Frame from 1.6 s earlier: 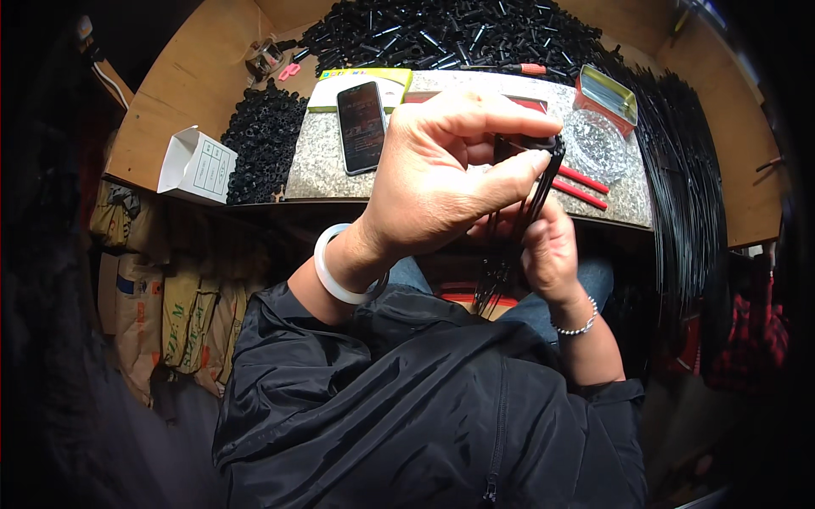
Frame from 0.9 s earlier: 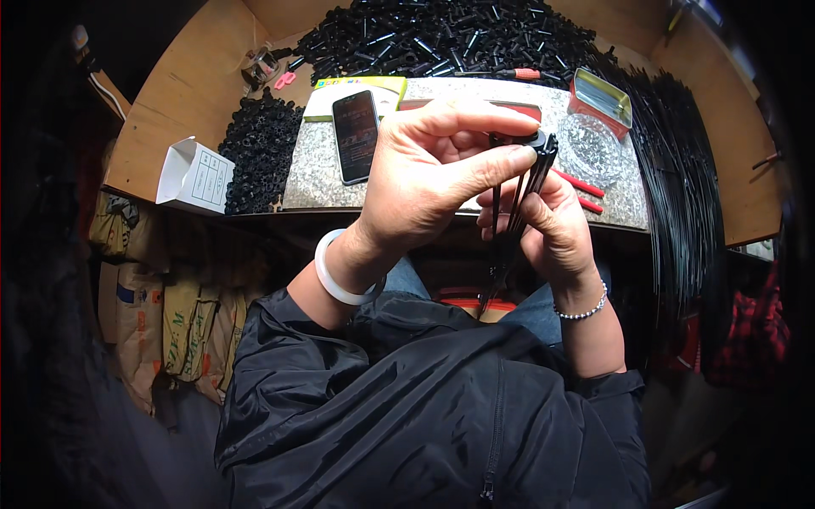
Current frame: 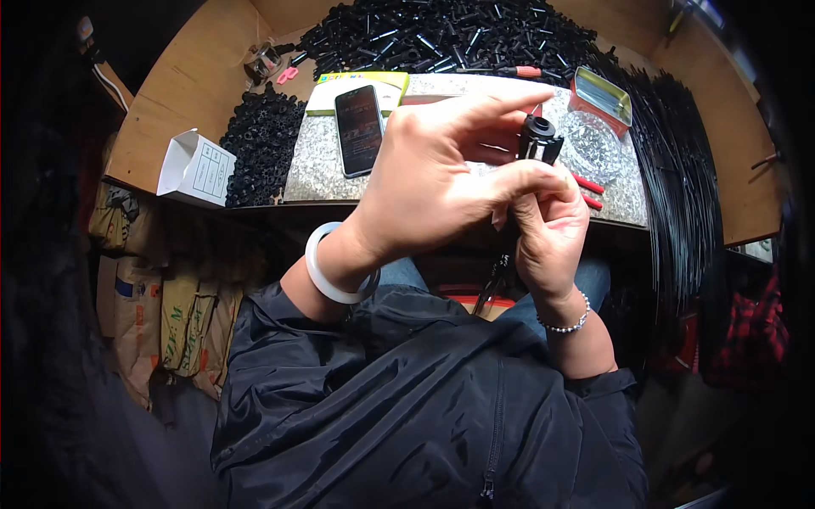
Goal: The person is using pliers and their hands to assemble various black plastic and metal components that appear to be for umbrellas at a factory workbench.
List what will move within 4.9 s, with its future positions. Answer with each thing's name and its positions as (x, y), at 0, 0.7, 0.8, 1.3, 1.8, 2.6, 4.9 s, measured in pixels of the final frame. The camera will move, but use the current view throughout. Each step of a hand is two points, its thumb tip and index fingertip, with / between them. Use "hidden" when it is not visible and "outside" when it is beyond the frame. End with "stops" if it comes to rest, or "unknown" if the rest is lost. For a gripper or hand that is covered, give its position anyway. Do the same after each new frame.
black umbrella rib assembly with hub: (525, 191) (514, 202) (514, 202) (513, 151) (487, 186) (425, 167) (468, 188)
red-handled pliers: (587, 191) (587, 191) (587, 191) (587, 191) (587, 191) (528, 172) (532, 226)
left hand: (530, 162)/(537, 87) (528, 176)/(537, 137) (531, 182)/(541, 145) (528, 171)/(549, 123) (540, 176)/(553, 196) (459, 146)/(478, 154) (494, 174)/(505, 166)
right hand: (517, 187)/(527, 191) (514, 208)/(523, 198) (520, 208)/(518, 192) (500, 197)/(487, 176) (480, 232)/(470, 200) (554, 195)/(562, 187) (569, 269)/(546, 216)

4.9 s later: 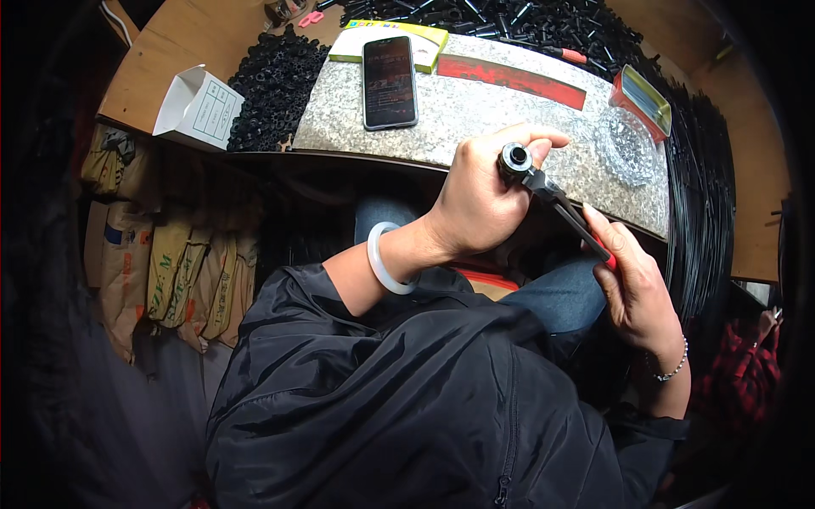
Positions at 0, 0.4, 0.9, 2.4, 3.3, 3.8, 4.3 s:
black umbrella rib assembly with hub: (514, 163) (513, 158) (518, 162) (534, 195) (536, 187) (494, 144) (514, 155)
red-handled pliers: (570, 216) (585, 202) (621, 134) (654, 244) (572, 328) (610, 153) (595, 212)
left hand: (548, 154)/(558, 148) (549, 152)/(564, 149) (554, 147)/(566, 142) (570, 179)/(581, 170) (580, 170)/(590, 159) (540, 127)/(557, 124) (545, 145)/(561, 139)
right hand: (599, 269)/(587, 209) (580, 237)/(587, 248) (638, 159)/(646, 159) (580, 173)/(593, 159) (534, 216)/(562, 192) (608, 212)/(580, 162) (621, 279)/(617, 252)

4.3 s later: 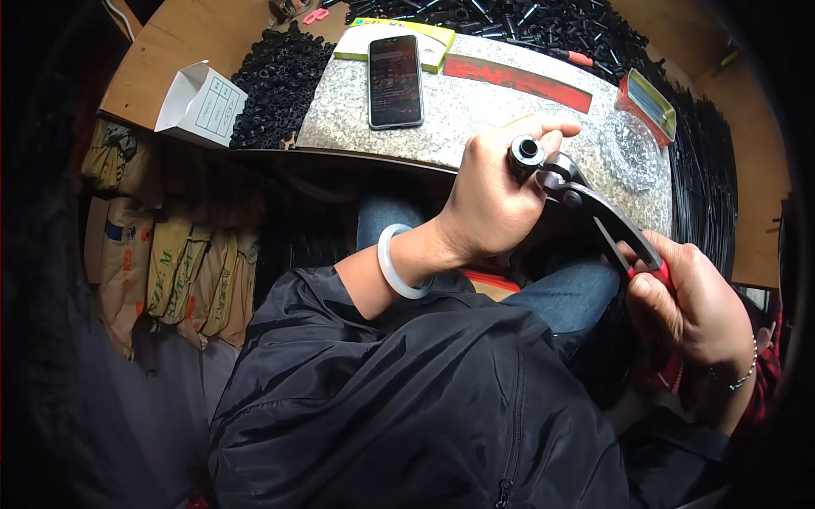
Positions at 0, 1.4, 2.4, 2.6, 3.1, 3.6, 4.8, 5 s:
black umbrella rib assembly with hub: (525, 159) (380, 159) (319, 211) (280, 256) (248, 302) hidden hidden hidden
red-handled pliers: (604, 219) (574, 155) stops
left hand: (556, 150)/(572, 144) (130, 23)/outside (184, 149)/(200, 142) (215, 235)/(231, 223) (272, 308)/(259, 305) (283, 281)/(261, 271) (451, 238)/(458, 204) (462, 242)/(472, 209)
right hand: (627, 287)/(623, 259) (545, 204)/(506, 232) (486, 260)/(468, 232) (437, 268)/(417, 231) (490, 239)/(480, 218) (613, 221)/(616, 212) (740, 235)/(743, 239) (751, 253)/(754, 256)

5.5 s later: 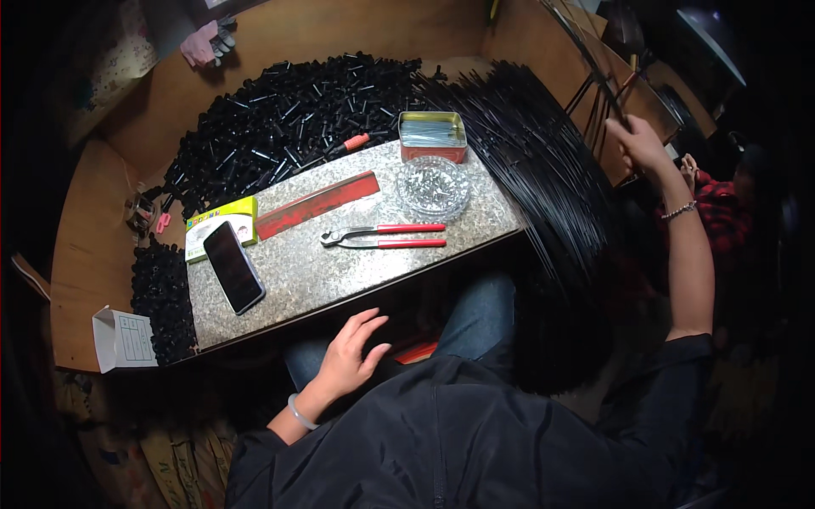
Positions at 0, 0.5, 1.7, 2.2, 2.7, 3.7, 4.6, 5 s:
bundle of black umbrella ribs: (604, 83) (413, 125) (281, 182) (261, 193) (233, 194) (304, 199) (333, 261) (337, 279)
left hand: (388, 347)/(386, 318) (459, 167)/(361, 81) (315, 179)/(252, 133) (226, 165)/(193, 143) (213, 168)/(196, 147) (313, 188)/(313, 158) (347, 295)/(357, 228) (364, 301)/(380, 283)
right hand: (610, 123)/(621, 136) (474, 191)/(468, 177) (388, 262)/(371, 256) (475, 298)/(460, 283) (617, 220)/(611, 232) (424, 320)/(400, 315) (391, 310)/(387, 306) (410, 247)/(413, 225)

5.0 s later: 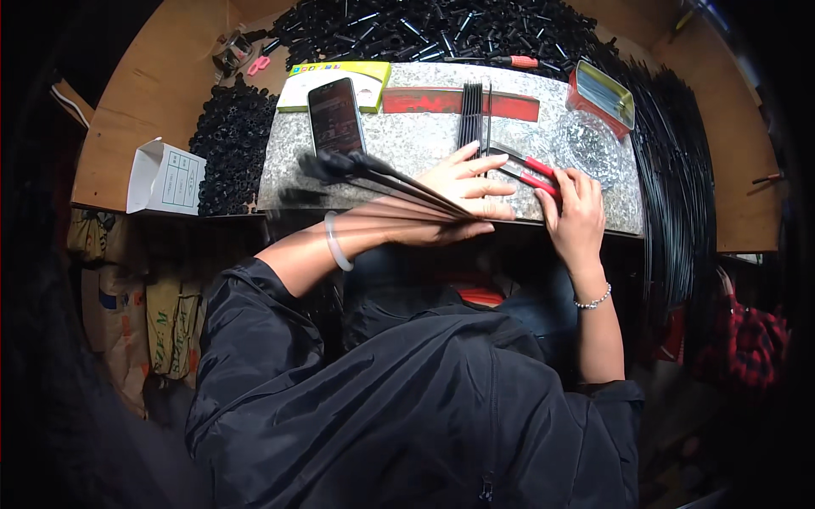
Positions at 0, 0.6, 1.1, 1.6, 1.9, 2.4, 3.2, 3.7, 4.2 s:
red-handled pliers: (525, 169) (564, 190) stops
bundle of black umbrella ribs: (465, 191) (473, 204) (473, 209) (473, 208) (474, 209) (475, 211) (474, 209) stops
thin metal wire: hidden hidden hidden (499, 92) (488, 91) (482, 92) (479, 85) (473, 72) hidden
left hand: (484, 229)/(512, 217) (470, 227)/(518, 227) stops
right hand: (545, 194)/(559, 174) (613, 159)/(620, 150) (592, 97)/(596, 93) (524, 79)/(525, 75) (501, 87)/(504, 86) (495, 86)/(498, 85) (493, 85)/(489, 79) (496, 75)/(480, 61) (599, 98)/(604, 96)

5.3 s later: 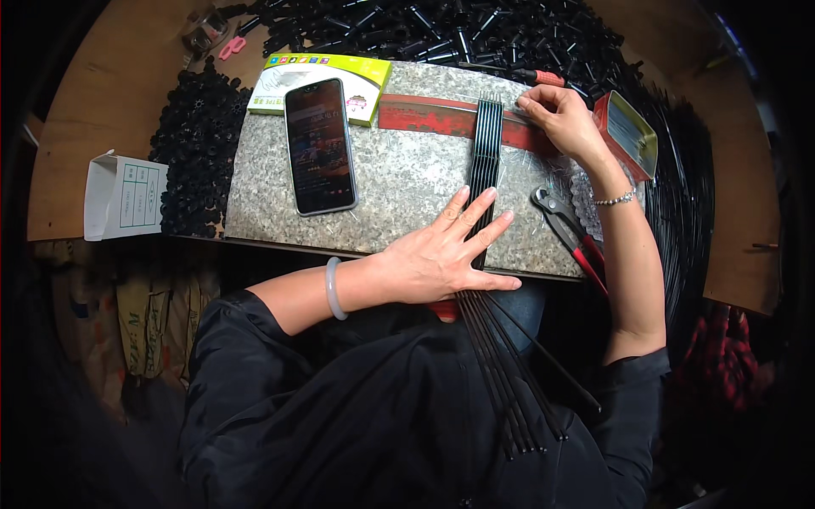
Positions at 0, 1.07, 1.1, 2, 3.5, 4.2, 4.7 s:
bundle of black umbrella ribs: (475, 255) hidden hidden hidden (510, 333) (501, 328) (498, 311)
thin metal wire: hidden hidden hidden hidden (589, 389) (572, 393) (563, 406)
right hand: (522, 102)/(525, 105) (520, 99)/(520, 102) (520, 98)/(520, 101) (504, 91)/(507, 94) (603, 394)/(617, 404) (581, 393)/(593, 397) (564, 406)/(582, 405)

